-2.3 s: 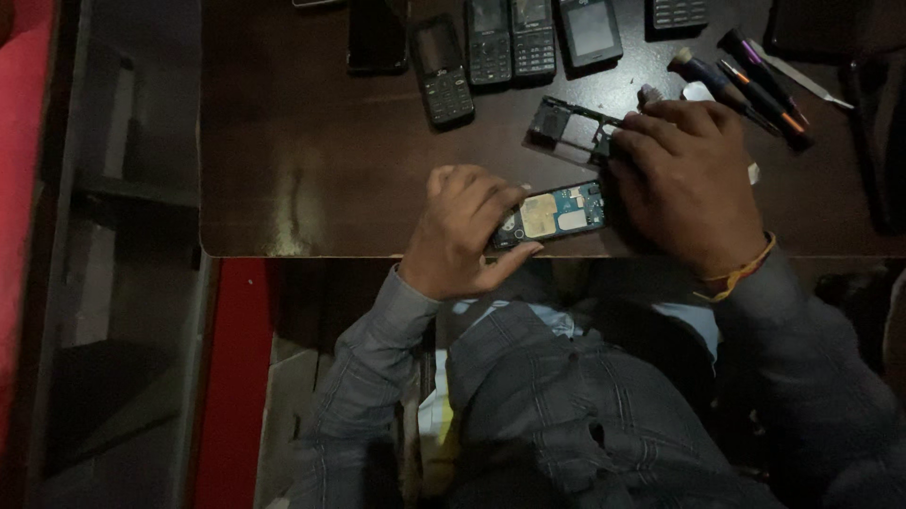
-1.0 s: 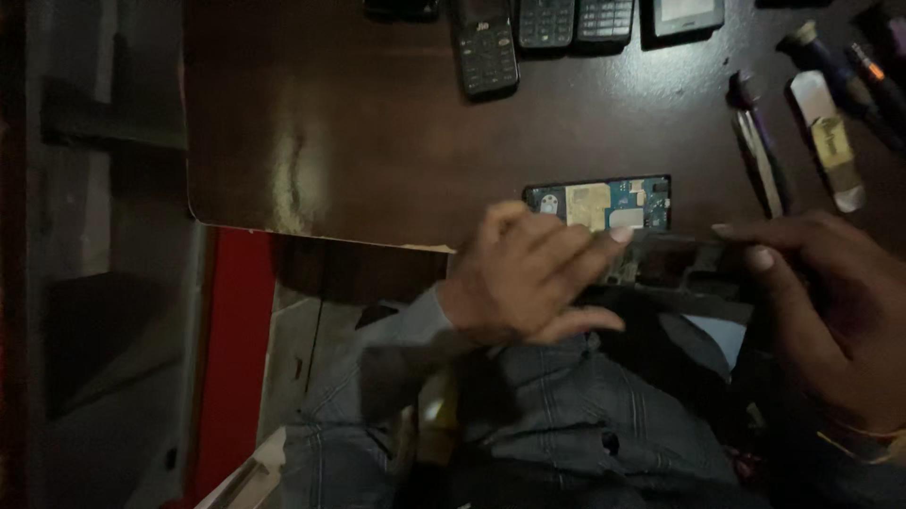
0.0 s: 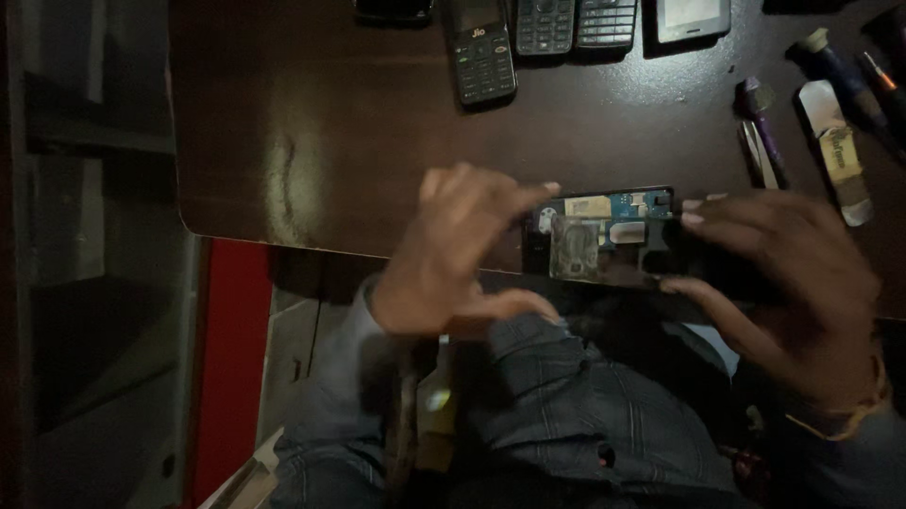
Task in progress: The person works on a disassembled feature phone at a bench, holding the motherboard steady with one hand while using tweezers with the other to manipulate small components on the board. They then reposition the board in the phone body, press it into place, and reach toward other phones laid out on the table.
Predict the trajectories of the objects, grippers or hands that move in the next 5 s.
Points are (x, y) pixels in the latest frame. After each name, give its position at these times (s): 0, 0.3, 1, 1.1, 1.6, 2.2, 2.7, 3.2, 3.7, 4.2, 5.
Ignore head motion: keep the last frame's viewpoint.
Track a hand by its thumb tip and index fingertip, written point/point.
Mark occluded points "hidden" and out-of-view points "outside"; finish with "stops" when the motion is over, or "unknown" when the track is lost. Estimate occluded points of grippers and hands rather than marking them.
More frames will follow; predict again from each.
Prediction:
feature phone body with blue motherboard: (600, 211) (600, 211) (578, 224) (577, 224) (578, 222) (582, 220) (585, 219) (589, 218) (589, 214) (590, 219) (603, 237)
black plastic phone midframe: (623, 252) (599, 230) (574, 226) (574, 226) (574, 224) (579, 221) (584, 219) (588, 217) (587, 210) (589, 220) (604, 242)
left hand: (555, 319)/(544, 191) (533, 297)/(522, 181) (532, 270)/(517, 199) (532, 269)/(517, 199) (531, 265)/(519, 197) (530, 256)/(531, 198) (545, 254)/(544, 196) (544, 249)/(547, 199) (548, 235)/(553, 187) (547, 245)/(548, 186) (548, 255)/(568, 193)
right hand: (671, 297)/(692, 222) (639, 269)/(665, 208) (619, 257)/(637, 193) (620, 257)/(639, 191) (635, 249)/(642, 183) (644, 250)/(647, 177) (646, 248)/(648, 195) (654, 245)/(661, 195) (667, 229)/(658, 192) (660, 252)/(660, 194) (659, 282)/(667, 204)

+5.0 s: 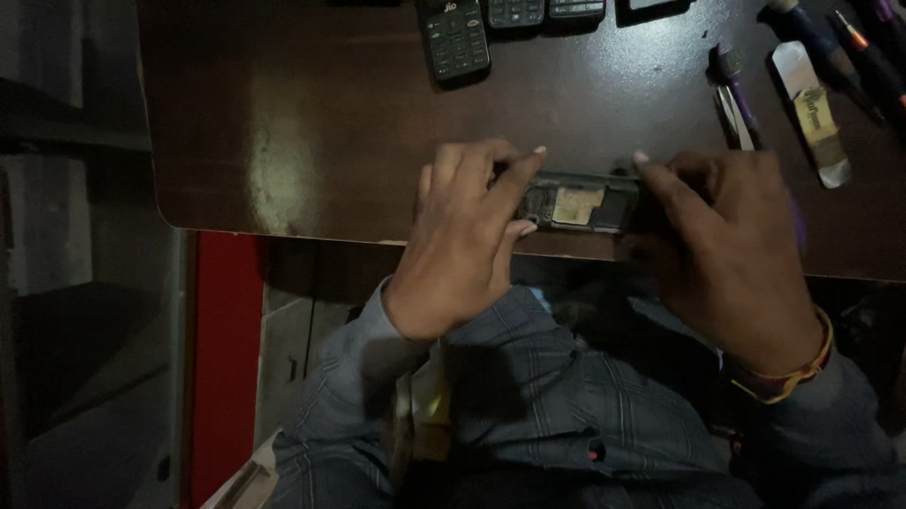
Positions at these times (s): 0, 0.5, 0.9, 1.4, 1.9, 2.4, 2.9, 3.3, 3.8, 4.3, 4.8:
feature phone body with blue motherboard: (580, 204) (603, 213) (608, 219) (602, 228) (578, 241) (637, 283) (627, 300) (648, 258) (636, 256) stops
black plastic phone midframe: (580, 206) (602, 221) (608, 226) (602, 232) (578, 241) (637, 286) (626, 303) (651, 265) (635, 265) (639, 260) (635, 252)
left hand: (526, 224)/(540, 156) (538, 222)/(543, 187) (540, 221)/(544, 181) (534, 224)/(543, 195) (558, 241)/(563, 209) (623, 311)/(623, 270) (612, 313)/(615, 292) (601, 287)/(615, 243) (569, 268)/(581, 244) (569, 263)/(565, 232) (570, 266)/(572, 198)
right hand: (637, 247)/(641, 164) (652, 238)/(658, 185) (660, 245)/(665, 197) (652, 252)/(669, 209) (604, 292)/(623, 239) (646, 290)/(644, 253) (627, 304)/(637, 290) (730, 246)/(730, 234) (715, 259)/(698, 228) (723, 259)/(713, 231) (722, 250)/(716, 202)

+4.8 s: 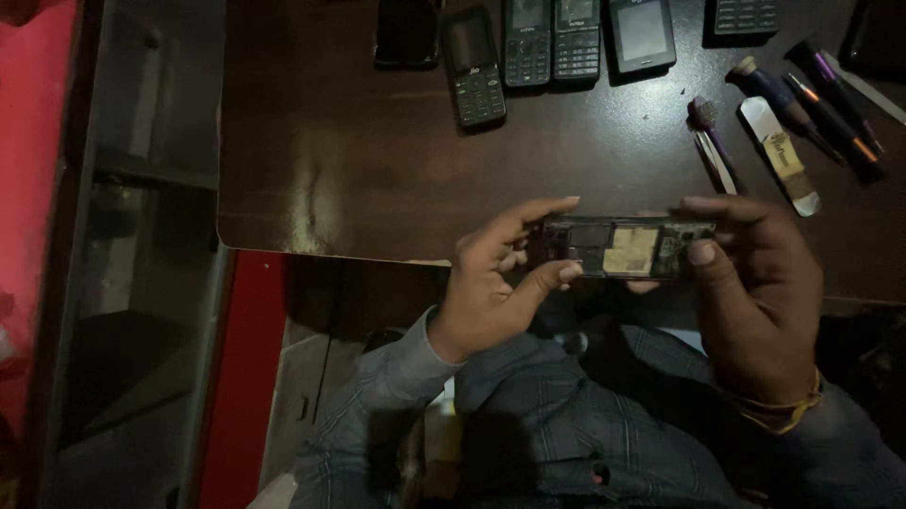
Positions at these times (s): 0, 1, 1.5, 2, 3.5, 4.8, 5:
feature phone body with blue motherboard: (623, 249) (610, 236) (606, 225) (573, 182) (610, 169) stops
black plastic phone midframe: (623, 249) (610, 236) (606, 225) (573, 182) (610, 169) stops
left hand: (570, 262)/(571, 206) (563, 273)/(569, 243) (569, 262)/(575, 236) (582, 247)/(569, 207) (584, 260)/(609, 218) (581, 263)/(613, 224) (567, 256)/(610, 220)
right hand: (692, 244)/(686, 208) (666, 281)/(683, 236) (686, 237)/(684, 216) (779, 195)/(804, 179) (763, 102)/(789, 61) (775, 27)/outside (779, 20)/outside

